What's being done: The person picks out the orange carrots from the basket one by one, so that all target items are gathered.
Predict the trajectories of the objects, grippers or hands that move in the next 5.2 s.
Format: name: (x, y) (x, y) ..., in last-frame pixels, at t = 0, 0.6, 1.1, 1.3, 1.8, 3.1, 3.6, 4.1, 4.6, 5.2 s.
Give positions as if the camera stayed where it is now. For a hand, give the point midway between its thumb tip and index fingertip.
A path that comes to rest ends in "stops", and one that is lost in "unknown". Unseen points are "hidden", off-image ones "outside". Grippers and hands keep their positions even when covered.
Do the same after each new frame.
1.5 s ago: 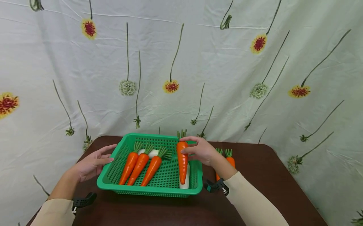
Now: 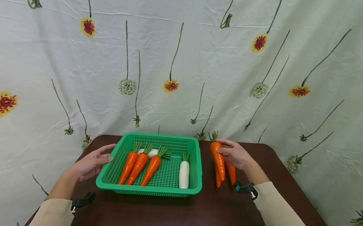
orange carrot: (219, 159) (230, 161) (237, 162) (239, 163) (240, 166) (242, 170) stops
right hand: (208, 144) (220, 146) (227, 149) (229, 150) (231, 153) (234, 159) (234, 160) (234, 151) (228, 148) (213, 147)

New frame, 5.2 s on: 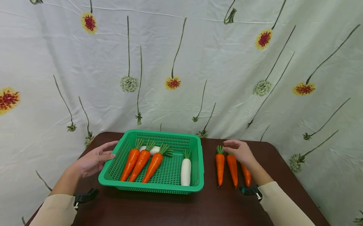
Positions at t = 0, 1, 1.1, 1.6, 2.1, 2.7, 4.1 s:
orange carrot: (154, 166) (154, 166) (154, 166) (154, 166) (154, 166) (153, 167) (160, 160)
right hand: (215, 145) (183, 146) (180, 147) (168, 146) (156, 146) (148, 155) (156, 147)

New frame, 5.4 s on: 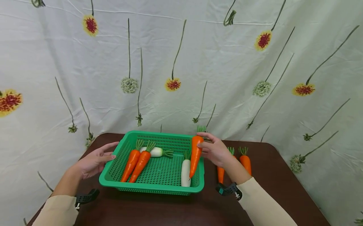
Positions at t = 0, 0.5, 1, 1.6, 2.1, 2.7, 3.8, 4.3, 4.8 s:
orange carrot: (195, 156) (213, 157) (230, 157) (243, 158) (250, 161) (249, 162) (254, 160) stops
right hand: (190, 139) (207, 139) (223, 140) (236, 143) (241, 147) (239, 148) (245, 148) stops

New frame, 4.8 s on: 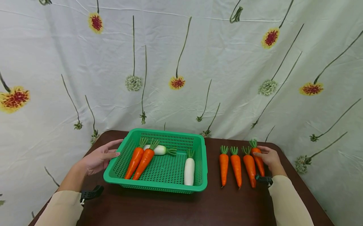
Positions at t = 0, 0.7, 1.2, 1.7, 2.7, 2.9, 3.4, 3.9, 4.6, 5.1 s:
orange carrot: (259, 161) (259, 162) (259, 162) (259, 162) (262, 164) (263, 165) (263, 169) stops
right hand: (248, 150) (250, 151) (250, 151) (250, 152) (251, 152) (251, 154) (252, 158) (252, 157) (230, 144) (202, 148)

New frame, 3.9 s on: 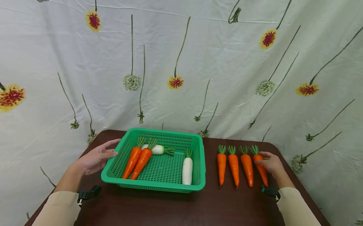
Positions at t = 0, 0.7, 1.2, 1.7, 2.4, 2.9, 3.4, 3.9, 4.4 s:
right hand: (250, 156) (228, 143) (200, 147) (181, 151) (162, 150) (150, 150) (144, 145) (142, 149) (140, 151)

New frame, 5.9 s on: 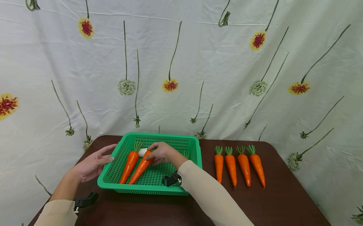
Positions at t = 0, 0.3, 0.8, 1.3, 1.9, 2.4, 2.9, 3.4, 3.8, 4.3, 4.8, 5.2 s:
orange carrot: (142, 166) (145, 165) (152, 162) (156, 160) (169, 158) (186, 157) (205, 159) (221, 162) (237, 164) (251, 166) (261, 168) (268, 169)
right hand: (139, 155) (141, 152) (146, 148) (151, 145) (161, 141) (177, 140) (196, 143) (212, 146) (227, 149) (242, 152) (252, 153) (258, 154)

